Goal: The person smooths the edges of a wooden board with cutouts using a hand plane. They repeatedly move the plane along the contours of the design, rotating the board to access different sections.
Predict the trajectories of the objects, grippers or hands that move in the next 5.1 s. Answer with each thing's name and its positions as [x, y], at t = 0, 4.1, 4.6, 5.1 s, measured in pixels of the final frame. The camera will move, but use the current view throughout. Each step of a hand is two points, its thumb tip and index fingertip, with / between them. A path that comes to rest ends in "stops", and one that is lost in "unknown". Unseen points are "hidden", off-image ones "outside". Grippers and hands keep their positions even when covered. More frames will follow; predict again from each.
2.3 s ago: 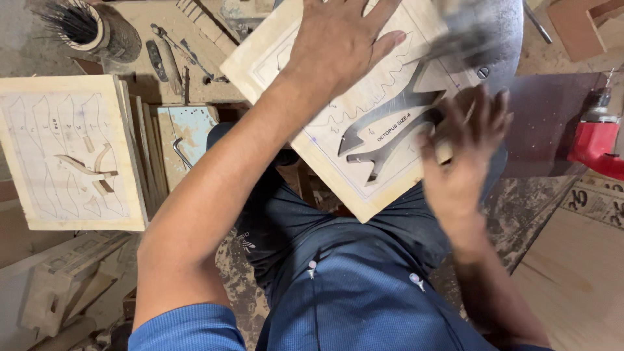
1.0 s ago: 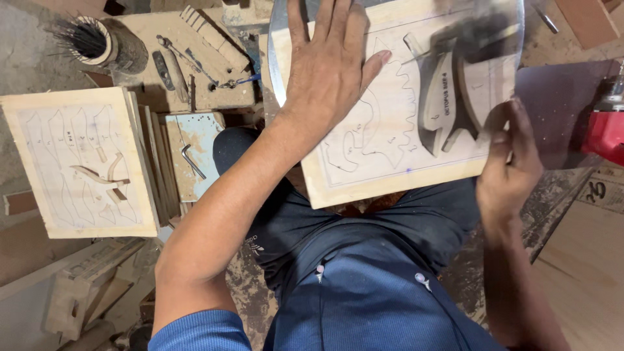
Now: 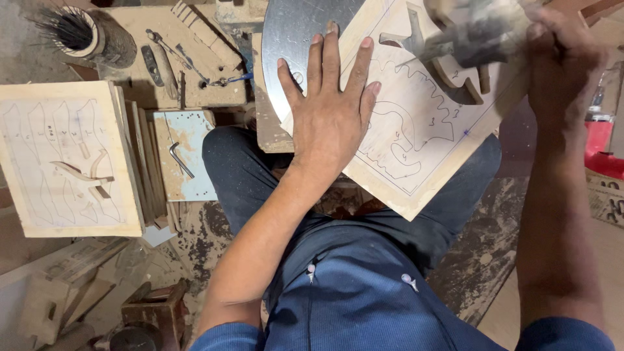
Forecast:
plywood board with octopus pattern and cutouts: [414, 73] [370, 72] [381, 78] [393, 84]
right hand: [539, 25]/[530, 16] [464, 132]/[485, 104] [411, 185]/[433, 152] [437, 169]/[454, 136]

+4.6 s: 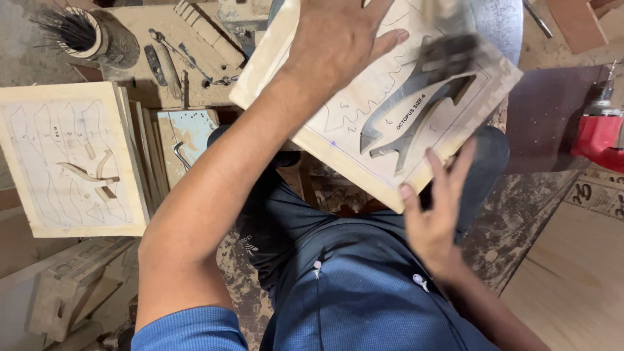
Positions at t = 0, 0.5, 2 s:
plywood board with octopus pattern and cutouts: [378, 74] [391, 80] [417, 61]
right hand: [409, 182]/[431, 149] [435, 166]/[453, 132] [539, 14]/[532, 12]

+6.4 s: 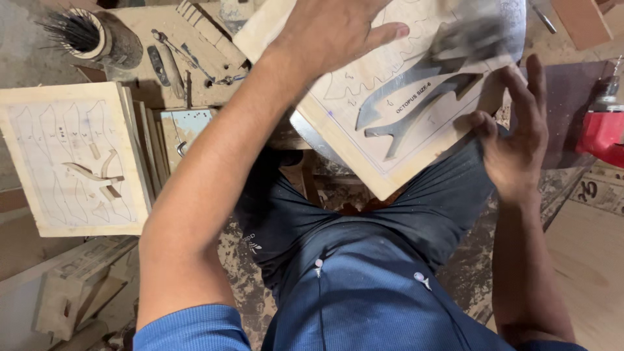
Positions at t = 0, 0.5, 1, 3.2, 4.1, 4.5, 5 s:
plywood board with octopus pattern and cutouts: [380, 57] [384, 66] [390, 52] [376, 38] [387, 55] [385, 57] [380, 51]
right hand: [473, 111]/[503, 71] [408, 152]/[435, 117] [454, 122]/[469, 89] [471, 86]/[480, 57] [479, 46]/[481, 20] [483, 18]/[484, 2] [473, 7]/outside

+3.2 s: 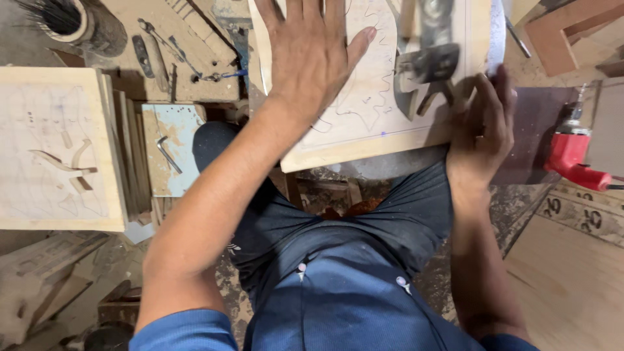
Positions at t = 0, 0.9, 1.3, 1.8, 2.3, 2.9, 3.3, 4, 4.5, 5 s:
plywood board with octopus pattern and cutouts: [378, 51] [388, 69] [385, 69] [381, 63] [389, 56] [375, 44] [393, 47] [412, 58] [411, 56] [419, 54]
right hand: [465, 105]/[475, 79] [474, 67]/[478, 44] [479, 42]/[481, 27] [470, 30]/[476, 16] [481, 55]/[488, 31] [474, 112]/[483, 92] [450, 138]/[480, 96] [392, 186]/[439, 146] [386, 186]/[439, 147] [407, 174]/[454, 136]

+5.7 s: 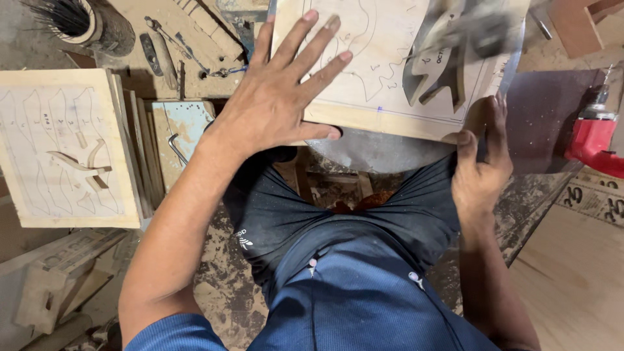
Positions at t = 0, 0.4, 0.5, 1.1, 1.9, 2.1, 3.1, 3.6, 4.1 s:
plywood board with octopus pattern and cutouts: [405, 34] [388, 27] [385, 28] [376, 38] [368, 58] [375, 55] [375, 52] [374, 40] [379, 21]
left hand: [336, 141]/[347, 53] [367, 149]/[352, 77] [376, 148]/[357, 80] [323, 55]/[311, 4] [310, 98]/[271, 50] [308, 106]/[260, 60] [304, 92]/[274, 42] [362, 122]/[341, 71] [356, 115]/[356, 68]
right hand: [464, 130]/[495, 99] [500, 93]/[512, 67] [494, 91]/[505, 61] [411, 108]/[436, 68] [452, 66]/[456, 53] [451, 56]/[457, 38] [478, 11]/outside [483, 31]/[489, 5] [493, 53]/[497, 50]

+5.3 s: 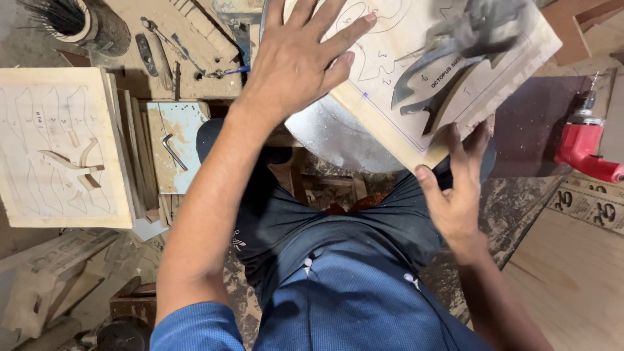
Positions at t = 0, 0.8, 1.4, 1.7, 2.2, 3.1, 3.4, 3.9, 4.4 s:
plywood board with octopus pattern and cutouts: [414, 34] [423, 36] [413, 27] [396, 19] [371, 13] [360, 24] [361, 40] [351, 52] [346, 58]
left hand: [344, 54]/[366, 19] [349, 40]/[371, 11] [341, 69]/[356, 23] [346, 99]/[345, 34] [340, 130]/[334, 56] [369, 141]/[352, 82] [306, 73]/[286, 21] [291, 97]/[262, 62] [291, 123]/[282, 99]
right hand: [419, 166]/[452, 125] [424, 157]/[458, 120] [437, 141]/[467, 108] [454, 117]/[484, 84] [466, 90]/[489, 58] [397, 100]/[449, 56] [410, 88]/[444, 48] [432, 60]/[441, 35] [433, 43]/[429, 33]

